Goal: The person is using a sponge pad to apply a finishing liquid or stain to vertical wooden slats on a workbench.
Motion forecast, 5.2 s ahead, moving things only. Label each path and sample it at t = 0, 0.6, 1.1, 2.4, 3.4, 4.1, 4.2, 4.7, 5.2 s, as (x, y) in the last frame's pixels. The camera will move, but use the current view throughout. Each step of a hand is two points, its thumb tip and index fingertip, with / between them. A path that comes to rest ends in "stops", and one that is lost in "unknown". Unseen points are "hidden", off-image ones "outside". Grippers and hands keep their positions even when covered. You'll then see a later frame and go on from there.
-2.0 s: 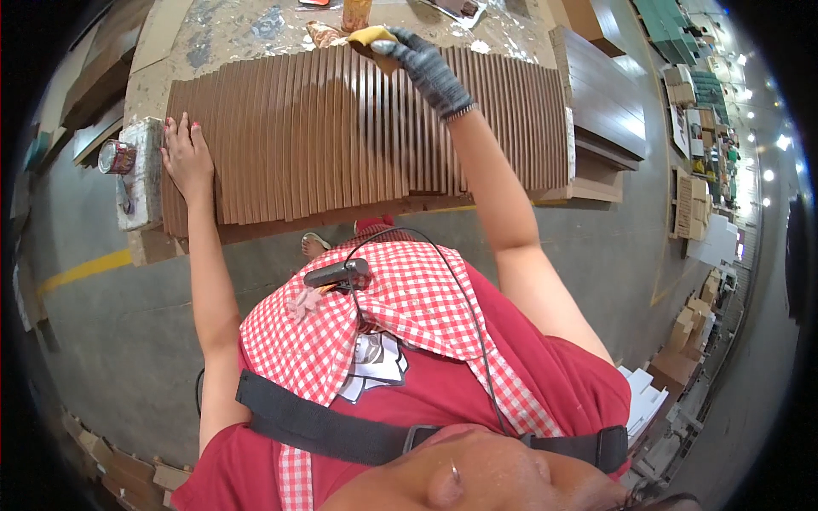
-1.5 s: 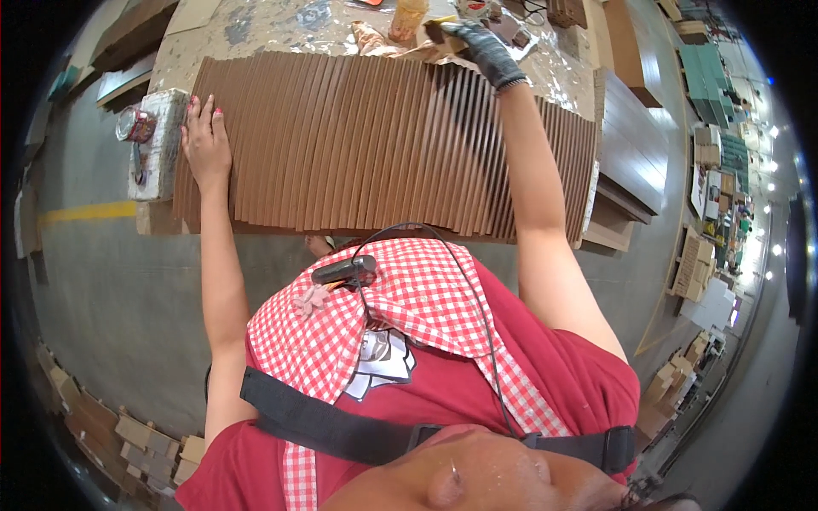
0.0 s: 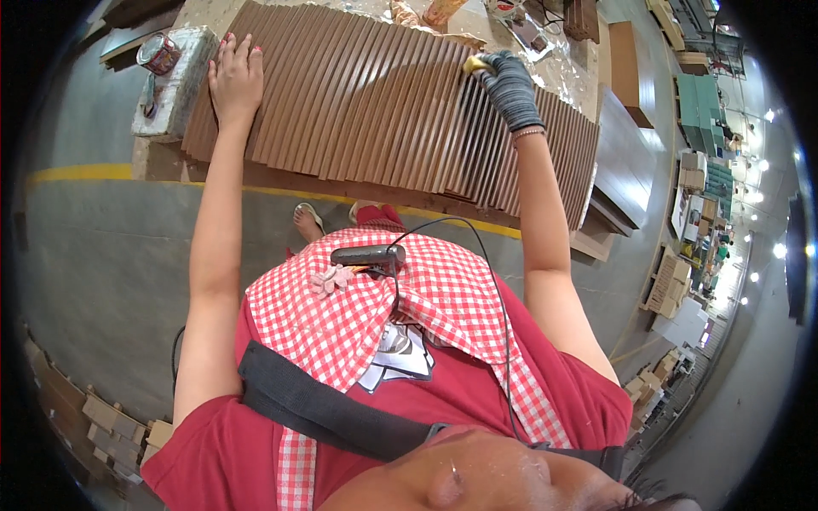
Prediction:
yellow sponge pad: (476, 64) (451, 126) (458, 170) (466, 40) (447, 151) (474, 34) (480, 28) (464, 46) (458, 101)
left hand: (255, 52)/(245, 35) (259, 48)/(249, 32) (287, 34)/(275, 16) unknown
right hand: (474, 70)/(478, 59) (462, 139)/(459, 125) (462, 185)/(469, 167) (469, 45)/(471, 35) (449, 164)/(458, 143) (472, 39)/(479, 31) (476, 32)/(483, 25) (462, 53)/(467, 43) (456, 111)/(461, 99)

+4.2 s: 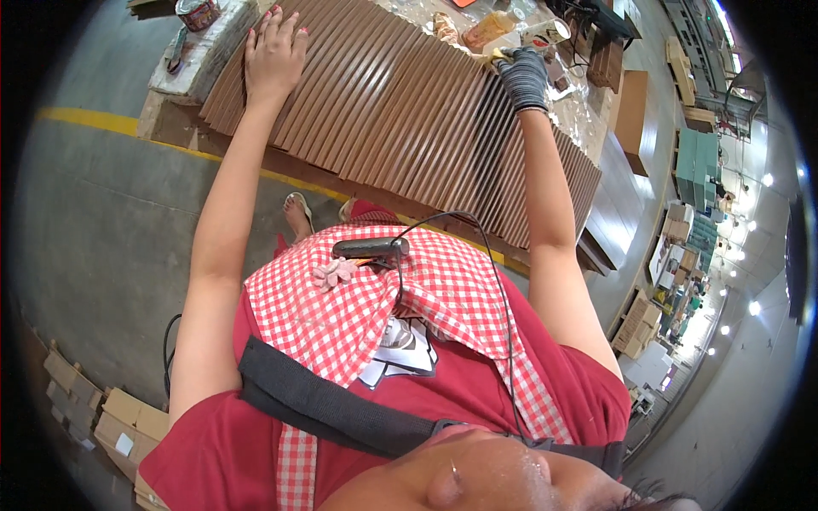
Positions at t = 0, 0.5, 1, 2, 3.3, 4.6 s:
yellow sponge pad: (498, 55) (479, 71) (462, 126) (428, 137) (471, 147) (472, 115)
left hand: (303, 32)/(293, 11) (302, 32)/(292, 11) (330, 22)/(319, 0) (307, 35)/(291, 13) (380, 7)/(365, 8) (376, 8)/(360, 12)
right hand: (494, 59)/(502, 52) (476, 77)/(483, 68) (457, 136)/(465, 124) (426, 146)/(437, 131) (468, 159)/(476, 150) (468, 123)/(477, 115)

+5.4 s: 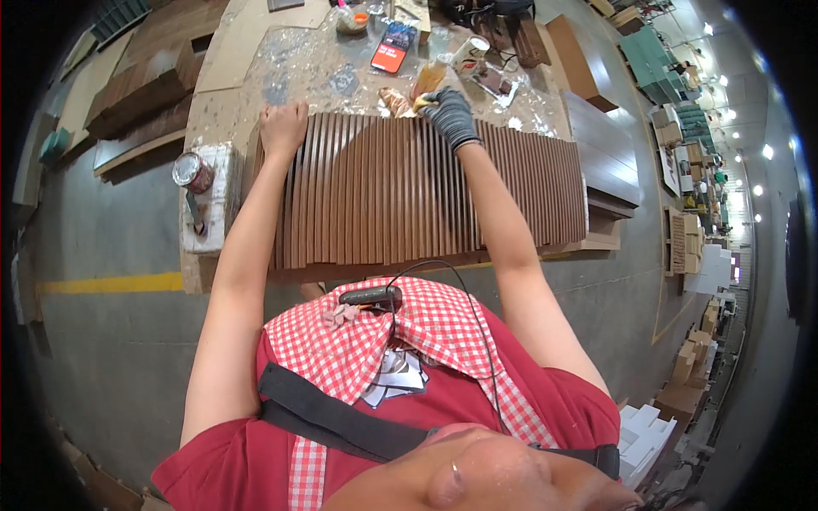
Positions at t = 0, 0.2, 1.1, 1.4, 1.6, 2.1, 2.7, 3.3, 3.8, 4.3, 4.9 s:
yellow sponge pad: (423, 102) (416, 120) (421, 235) (428, 248) (416, 218) (414, 106) (414, 208) (422, 277) (408, 211) (408, 106) (407, 234)
right hand: (419, 109)/(425, 102) (416, 124)/(421, 116) (424, 245)/(424, 228) (430, 261)/(429, 241) (416, 228)/(418, 212) (411, 110)/(417, 101) (418, 222)/(418, 205) (424, 287)/(420, 269) (412, 218)/(410, 203) (407, 111)/(412, 101) (412, 245)/(408, 227)

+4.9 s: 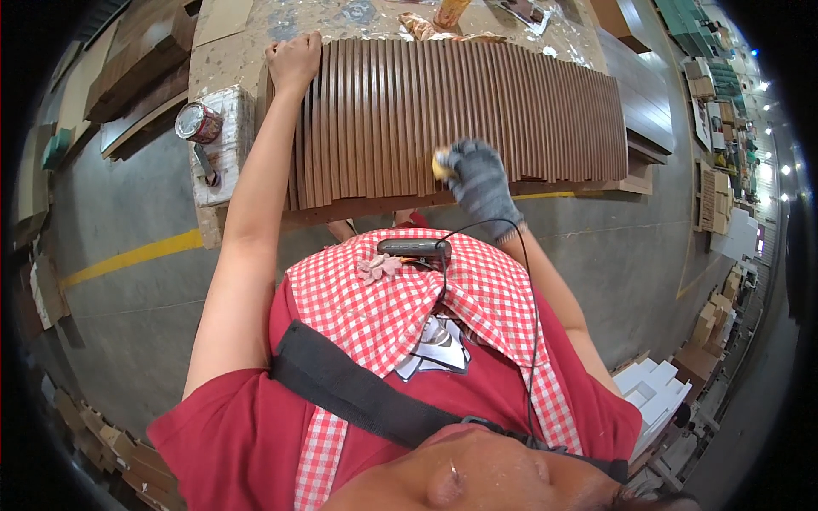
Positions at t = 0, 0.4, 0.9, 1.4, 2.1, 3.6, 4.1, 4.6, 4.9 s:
yellow sponge pad: (442, 164) (448, 199) (430, 137) (422, 29) (431, 162) (426, 31) (436, 19) (437, 110) (444, 218)
left hand: (316, 35)/(308, 44) (316, 35)/(310, 44) (316, 34)/(308, 47) (316, 35)/(309, 49) (315, 36)/(310, 47) (335, 23)/(326, 34) (338, 21)/(330, 33) (334, 37)/(328, 41) (334, 39)/(329, 42)
right hand: (447, 175)/(443, 156) (451, 210)/(449, 192) (432, 147)/(431, 130) (420, 35)/(425, 26) (432, 172)/(435, 157) (426, 37)/(426, 26) (437, 26)/(442, 11) (443, 123)/(440, 106) (449, 224)/(448, 201)

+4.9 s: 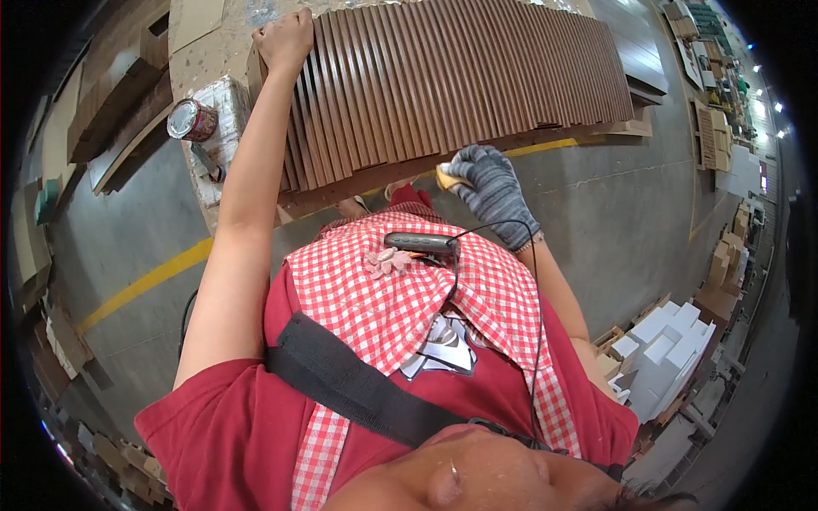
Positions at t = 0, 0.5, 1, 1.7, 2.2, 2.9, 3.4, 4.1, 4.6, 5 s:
yellow sponge pad: (449, 176) (433, 137) (400, 25) (379, 3) (419, 133) (429, 134) (396, 32) outside (390, 37) (428, 157)
left hand: (302, 19)/(298, 23) (306, 19)/(302, 23) (303, 8)/(296, 18) (297, 10)/(290, 17) (306, 14)/(301, 19) (321, 11)/(314, 16) (313, 0)/(308, 17) (302, 12)/(298, 12) (313, 5)/(307, 13) (319, 7)/(314, 14)
right hand: (454, 182)/(450, 159) (438, 145)/(433, 125) (403, 33)/(403, 21) (381, 6)/outside (434, 146)/(425, 130) (436, 147)/(429, 127) (397, 39)/(397, 27) outside (395, 45)/(390, 32) (438, 163)/(424, 144)

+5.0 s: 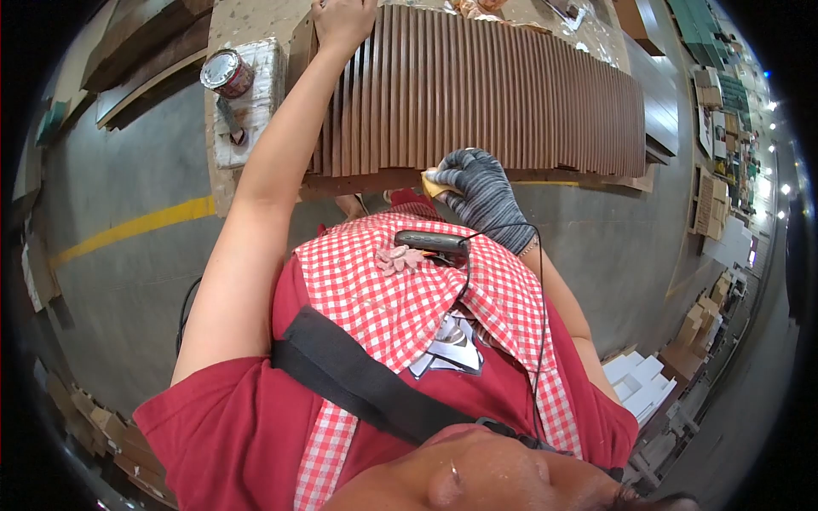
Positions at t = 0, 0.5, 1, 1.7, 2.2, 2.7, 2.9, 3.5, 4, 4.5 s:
yellow sponge pad: (435, 183) (422, 158) (417, 39) outside (411, 9) (416, 147) (420, 167) (410, 135) (404, 6) outside
left hand: (367, 2)/(360, 7) (367, 6)/(360, 9) (362, 1)/(356, 6) (351, 4)/(346, 4) (362, 0)/outside (370, 3)/(366, 5) (372, 3)/(368, 4) outside/(364, 4) outside outside
right hand: (443, 191)/(434, 169) (428, 173)/(424, 151) (419, 48)/(422, 35) outside (413, 14)/(422, 4) (427, 159)/(419, 141) (430, 183)/(419, 164) (418, 146)/(411, 125) (400, 10)/outside outside

